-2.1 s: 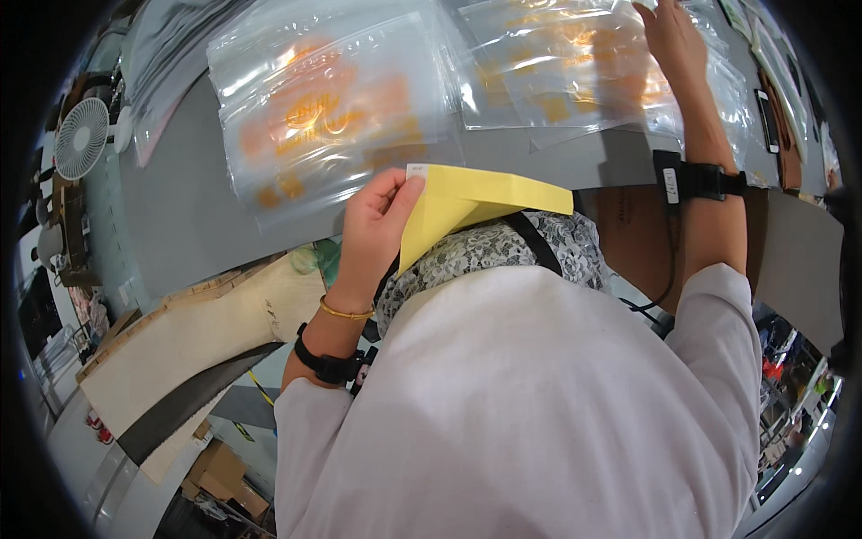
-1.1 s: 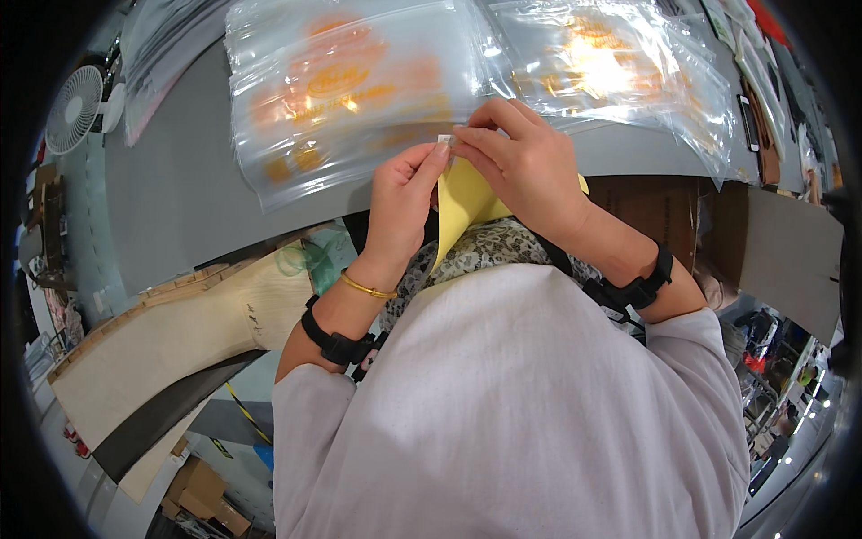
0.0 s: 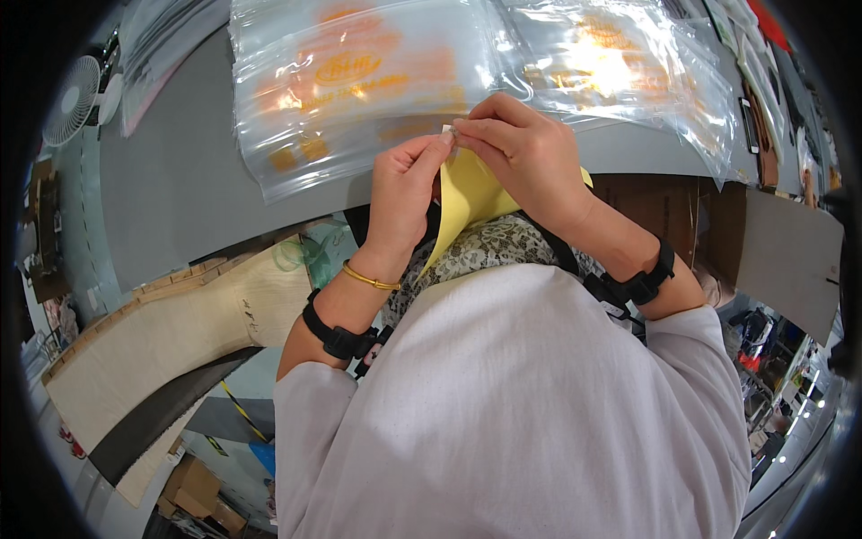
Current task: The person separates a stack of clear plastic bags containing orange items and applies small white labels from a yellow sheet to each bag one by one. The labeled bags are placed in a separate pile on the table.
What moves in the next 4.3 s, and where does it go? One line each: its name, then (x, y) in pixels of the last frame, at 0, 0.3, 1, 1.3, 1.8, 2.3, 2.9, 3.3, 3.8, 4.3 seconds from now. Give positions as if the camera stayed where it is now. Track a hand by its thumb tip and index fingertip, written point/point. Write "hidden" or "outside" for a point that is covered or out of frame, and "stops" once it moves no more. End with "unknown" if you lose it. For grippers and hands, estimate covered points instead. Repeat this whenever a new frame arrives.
yellow label backing sheet: (471, 193) (473, 192) (503, 195) (502, 191) (518, 192) (533, 194) (572, 141) (577, 128) (611, 174) (607, 171)
small white label: (447, 129) (453, 130) (465, 122) (482, 127) (510, 137) hidden hidden hidden hidden hidden
clear bag with orange print: (357, 94) (357, 94) (357, 94) (357, 94) (357, 94) (563, 64) (612, 79) (604, 65) hidden hidden
bunch of clear printed bags: (613, 65) (613, 65) (613, 65) (613, 65) (613, 65) (613, 65) (613, 65) (643, 40) (636, 58) (629, 65)
left hand: (442, 133)/(462, 141) (446, 139)/(465, 140) (453, 197)/(457, 183) (455, 193)/(452, 183) (487, 198)/(481, 195) (478, 176)/(470, 174) (578, 72)/(571, 71) (549, 34)/(543, 33) (584, 137)/(598, 130) (591, 129)/(599, 124)
right hand: (467, 141)/(462, 132) (467, 136)/(466, 131) (476, 112)/(481, 111) (472, 117)/(474, 98) (540, 64)/(567, 40) (596, 18)/(605, 23) (670, 70)/(689, 78) (651, 46)/(671, 46) (606, 50)/outside (598, 55)/(580, 6)

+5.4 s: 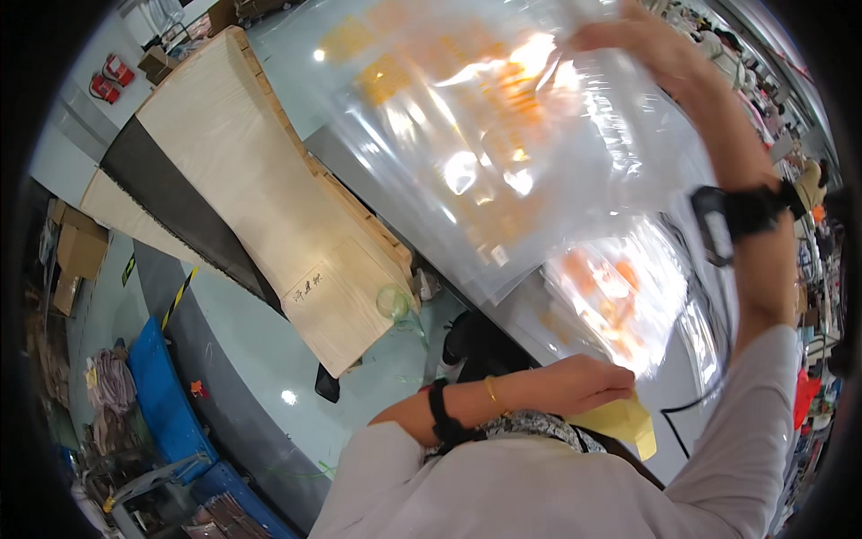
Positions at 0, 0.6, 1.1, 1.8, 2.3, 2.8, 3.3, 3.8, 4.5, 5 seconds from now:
yellow label backing sheet: (620, 420) (585, 353) (618, 389) (611, 436) (607, 420) (603, 410) (596, 407) (577, 419) (580, 423) (581, 429)
small white label: hidden hidden (626, 332) (634, 400) (637, 376) (622, 369) (645, 404) (631, 358) (622, 384) (615, 401)
bunch of clear printed bags: (478, 121) (414, 153) stops
left hand: (625, 399)/(627, 397) (569, 317)/(565, 320) (620, 331)/(629, 332) (617, 396)/(622, 399) (619, 375)/(617, 384) (608, 364)/(603, 372) (584, 369)/(587, 371) (576, 394)/(581, 392) (573, 405)/(578, 402) (573, 416)/(575, 413)
right hand: (595, 54)/(588, 46) (481, 139)/(474, 103) (644, 372)/(654, 354) (627, 397)/(634, 393) (635, 378)/(641, 378) (620, 370)/(628, 368) (635, 404)/(636, 402) (628, 357)/(626, 360) (617, 381)/(630, 375) (693, 354)/(698, 346)

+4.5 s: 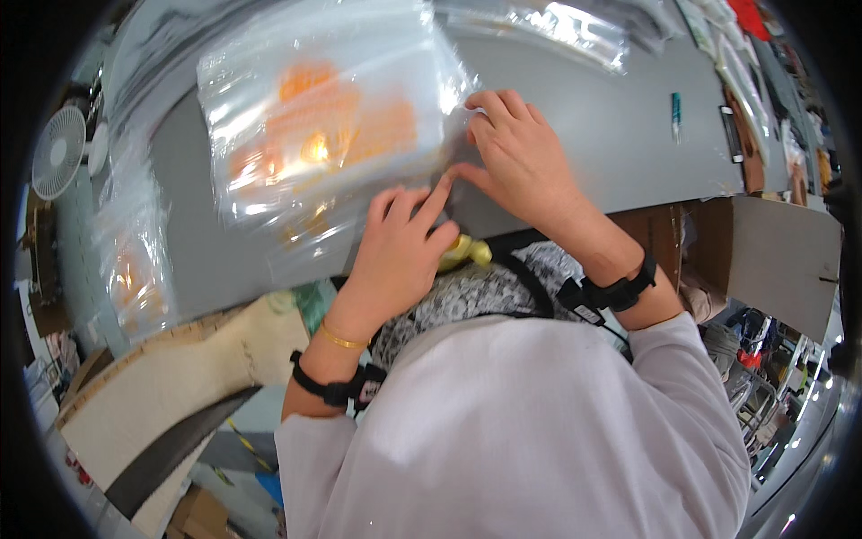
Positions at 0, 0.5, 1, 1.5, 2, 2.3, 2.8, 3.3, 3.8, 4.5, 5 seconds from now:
yellow label backing sheet: (466, 251) (476, 254) (474, 251) (473, 255) (463, 262) (461, 272) (370, 287) (294, 291) (258, 336) (458, 275) (473, 279)
small white label: (454, 172) (472, 196) (472, 196) (472, 196) (517, 186) hidden hidden hidden hidden hidden hidden
small white label: hidden hidden hidden hidden hidden hidden hidden (247, 318) (234, 361) (387, 231) (427, 224)
clear bag with orange print: (343, 168) (343, 168) (343, 168) (343, 168) (373, 173) (359, 163) (148, 250) (145, 266) hidden hidden hidden
clear bag with orange print: (539, 24) (520, 22) (540, 69) (532, 56) (363, 149) (342, 148) (129, 259) (127, 284) hidden hidden hidden
left hand: (437, 244)/(437, 237) (449, 254)/(447, 250) (448, 247)/(444, 242) (447, 253)/(443, 249) (440, 266)/(437, 255) (448, 278)/(440, 262) (332, 310)/(337, 283) (232, 321)/(217, 308) (223, 358)/(227, 332) (357, 219)/(371, 213) (414, 219)/(417, 218)
right hand: (467, 157)/(475, 136) (553, 30)/(549, 17) (563, 36)/(559, 30) (575, 99)/(573, 82) (408, 68)/(403, 56) (395, 75)/(386, 66) (112, 193)/(120, 182) (225, 264)/(222, 250) (261, 313)/(204, 284) (404, 230)/(414, 213) (440, 235)/(450, 224)

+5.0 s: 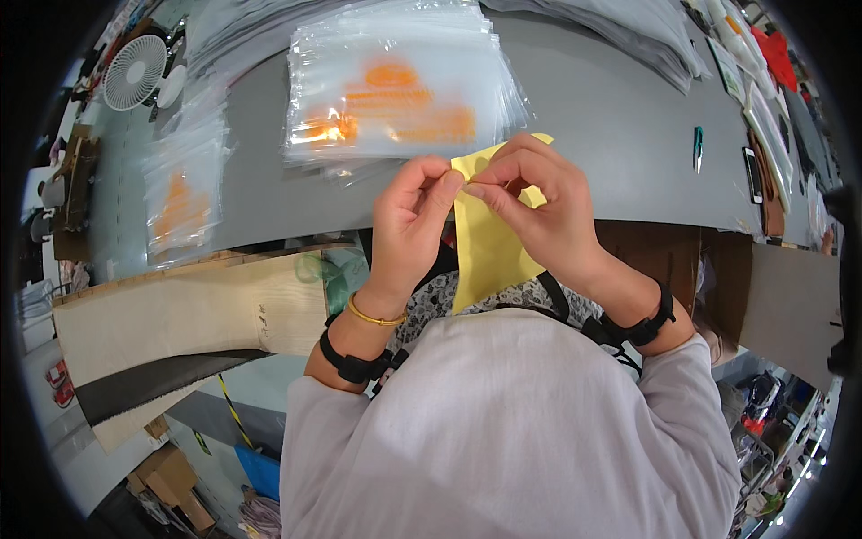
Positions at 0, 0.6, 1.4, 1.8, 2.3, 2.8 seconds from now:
yellow label backing sheet: (496, 240) (434, 220) (478, 222) (484, 225) (482, 240) (360, 251)
small white label: (465, 185) (480, 132) (493, 146) (499, 146) hidden hidden
clear bag with orange print: (393, 101) (393, 101) (393, 101) (402, 113) (389, 109) (202, 179)
left hand: (455, 177)/(457, 180) (426, 187)/(422, 181) (468, 203)/(466, 196) (474, 207)/(469, 199) (449, 235)/(446, 229) (317, 266)/(323, 261)
right hand: (474, 194)/(484, 185) (488, 124)/(488, 125) (501, 140)/(505, 145) (502, 113)/(525, 81) (455, 23)/(442, 18) (192, 128)/(199, 113)

